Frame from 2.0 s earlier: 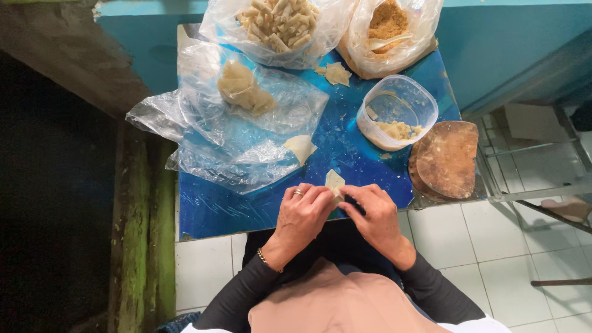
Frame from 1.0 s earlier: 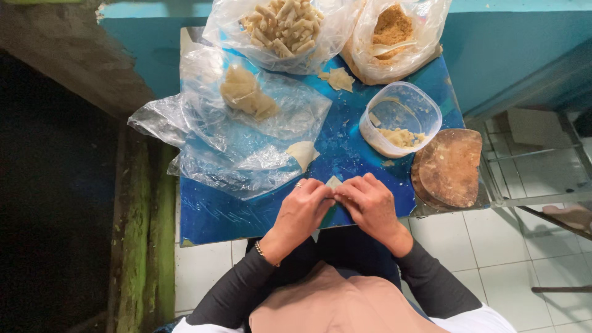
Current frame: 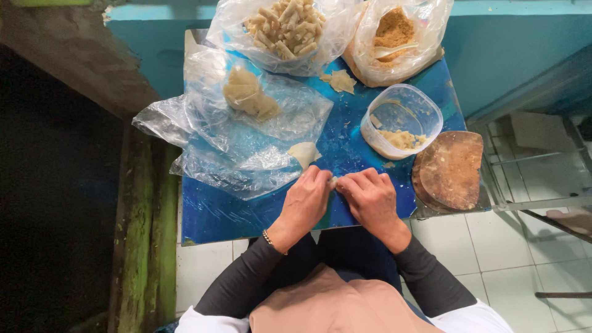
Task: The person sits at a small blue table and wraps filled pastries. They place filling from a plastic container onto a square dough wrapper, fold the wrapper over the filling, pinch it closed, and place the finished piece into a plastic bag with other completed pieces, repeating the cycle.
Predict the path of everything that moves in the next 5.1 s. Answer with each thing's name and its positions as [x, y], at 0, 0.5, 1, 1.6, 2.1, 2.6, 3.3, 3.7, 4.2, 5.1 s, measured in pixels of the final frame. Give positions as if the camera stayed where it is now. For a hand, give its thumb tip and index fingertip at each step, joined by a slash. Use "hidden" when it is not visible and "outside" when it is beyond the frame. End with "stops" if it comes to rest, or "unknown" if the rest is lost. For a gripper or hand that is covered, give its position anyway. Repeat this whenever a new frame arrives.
small filled dough wrapper: [333, 182] [332, 175] [317, 23] hidden hidden hidden hidden hidden hidden hidden
square dough wrapper: [304, 154] [304, 154] [304, 154] [301, 157] [327, 177] [341, 168] [337, 192] [329, 186] [348, 190] [338, 190]
left hand: [328, 190]/[328, 180] [330, 182]/[329, 177] [297, 170]/[295, 164] [291, 169]/[290, 161] [321, 171]/[317, 154] [323, 174]/[329, 170] [314, 201]/[322, 195] [315, 181]/[318, 172] [331, 197]/[332, 178] [319, 189]/[324, 180]
right hand: [341, 191]/[340, 184] [337, 187]/[336, 170] [323, 25]/[321, 26] [302, 159]/[304, 143] [331, 164]/[329, 161] [359, 174]/[354, 169] [363, 205]/[354, 193] [332, 192]/[333, 185] [364, 183]/[355, 186] [392, 170]/[405, 149]

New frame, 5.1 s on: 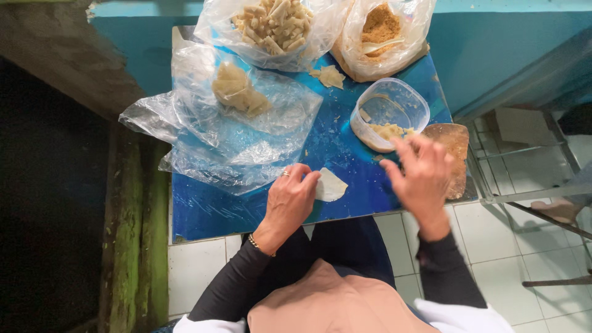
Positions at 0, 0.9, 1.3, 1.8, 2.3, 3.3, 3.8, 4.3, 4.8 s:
small white plastic spoon: [381, 45] [381, 45] [381, 45] [381, 45] [381, 45] [379, 51] [399, 48] [406, 46] [405, 48]
left hand: [311, 184]/[316, 175] [315, 193]/[319, 185] [314, 193]/[322, 181] [313, 193]/[320, 184] [313, 196]/[321, 184] [321, 201]/[320, 196] [332, 211]/[334, 201] [328, 204]/[330, 195] [328, 202]/[330, 194]
right hand: [382, 164]/[394, 143] [387, 151]/[393, 146] [375, 172]/[365, 161] [353, 174]/[333, 159] [368, 153]/[350, 145] [388, 42]/[389, 42] [420, 42]/[415, 43] [424, 40]/[419, 42] [424, 41]/[418, 43]

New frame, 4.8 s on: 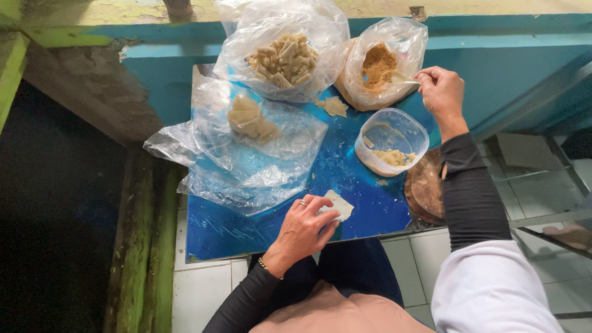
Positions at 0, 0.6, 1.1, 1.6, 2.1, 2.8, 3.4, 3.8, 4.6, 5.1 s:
small white plastic spoon: [403, 80] [349, 197] [349, 202] [378, 160] [373, 78] [383, 79] stops
left hand: [335, 223]/[336, 216] [320, 218]/[328, 202] [326, 225]/[336, 205] [317, 219]/[318, 207] [322, 218]/[316, 211] [321, 213]/[317, 209] [323, 217]/[323, 209] [324, 222]/[326, 210] [326, 206]/[324, 203] [327, 211]/[324, 209]
right hand: [421, 73]/[416, 75] [370, 193]/[365, 189] [370, 203]/[363, 195] [409, 153]/[401, 154] [375, 86]/[382, 86] [345, 212]/[354, 202] [346, 215]/[352, 208] [338, 223]/[343, 208] [333, 210]/[334, 204] [333, 208]/[335, 203]

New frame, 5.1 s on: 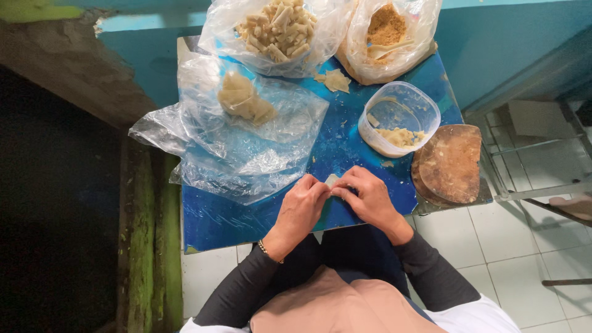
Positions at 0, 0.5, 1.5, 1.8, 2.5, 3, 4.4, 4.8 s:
square dough wrapper: [331, 185] [331, 183] [330, 180] [333, 173] [290, 3] hidden hidden hidden
large clear plastic bag: [233, 133] [233, 133] [233, 133] [233, 133] [233, 133] [234, 132] [236, 146] [232, 149]
stack of dough wrappers: [243, 99] [243, 99] [243, 99] [243, 99] [243, 99] [243, 99] [243, 99] [247, 117]
left hand: [328, 194]/[326, 192] [327, 187]/[325, 184] [327, 187]/[328, 174] [328, 177]/[325, 175] [330, 180]/[329, 169] [220, 176]/[210, 165] [184, 105]/[225, 95] [173, 113]/[227, 83]
right hand: [335, 191]/[337, 185] [334, 192]/[337, 186] [339, 191]/[337, 176] [335, 185]/[335, 168] [282, 20]/[277, 17] [267, 166]/[265, 157] [266, 130]/[273, 105] [274, 98]/[277, 81]

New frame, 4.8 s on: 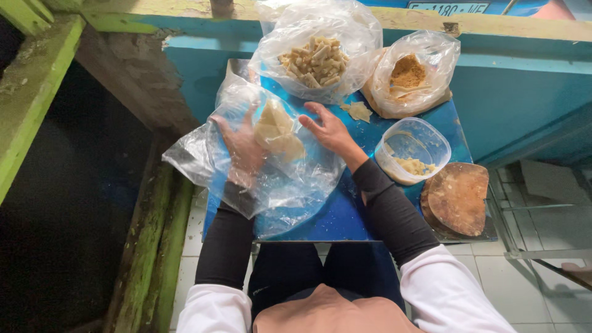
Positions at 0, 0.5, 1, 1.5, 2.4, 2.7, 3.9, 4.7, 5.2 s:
large clear plastic bag: [256, 157] [261, 162] [243, 174] [250, 171] [249, 171] [244, 173] [240, 174] [242, 151] [235, 170]
stack of dough wrappers: [277, 130] [278, 129] [272, 134] [290, 130] [287, 129] [279, 127] [291, 134] [54, 232] [283, 164]
left hand: [212, 118]/[261, 100] [228, 121]/[274, 111] [215, 135]/[238, 126] [204, 154]/[246, 134] [292, 124]/[276, 112] [268, 124]/[275, 119] [289, 116]/[297, 122] [66, 239]/[30, 226] [282, 162]/[279, 149]
right hand: [300, 118]/[305, 105] [313, 111]/[315, 103] [312, 122]/[287, 127] [322, 113]/[318, 97] [328, 116]/[328, 101] [324, 119]/[324, 103] [321, 122]/[319, 109] [334, 152]/[337, 145] [309, 245]/[307, 232]

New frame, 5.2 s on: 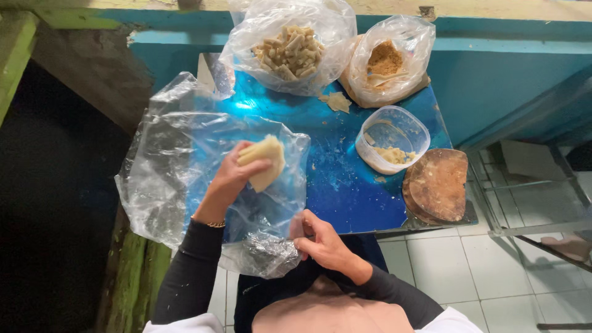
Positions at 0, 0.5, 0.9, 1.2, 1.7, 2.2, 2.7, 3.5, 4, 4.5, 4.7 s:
large clear plastic bag: [213, 171] [197, 117] [184, 113] stops
stack of dough wrappers: [264, 161] [240, 75] [261, 114] [251, 106] [260, 110] [263, 109] [265, 108] [250, 109] [252, 109] [256, 110] [251, 104]
torn dough wrapper piece: hidden hidden hidden hidden hidden hidden hidden [272, 111] [281, 95] [304, 104] [308, 114]
left hand: [263, 159]/[259, 146] [243, 80]/[239, 75] [263, 109]/[257, 104] [249, 105]/[250, 93] [262, 109]/[252, 99] [256, 111]/[252, 108] [272, 119]/[257, 94] [239, 99]/[254, 96] [252, 115]/[258, 105] [249, 108]/[231, 94] [239, 100]/[234, 90]
right hand: [295, 241]/[293, 228] [282, 135]/[281, 127] [293, 156]/[295, 146] [300, 153]/[299, 145] [294, 148]/[287, 140] [308, 150]/[304, 144] [302, 142]/[298, 136] [259, 117]/[266, 97] [291, 91]/[288, 89] [310, 102]/[309, 101] [311, 113]/[310, 110]

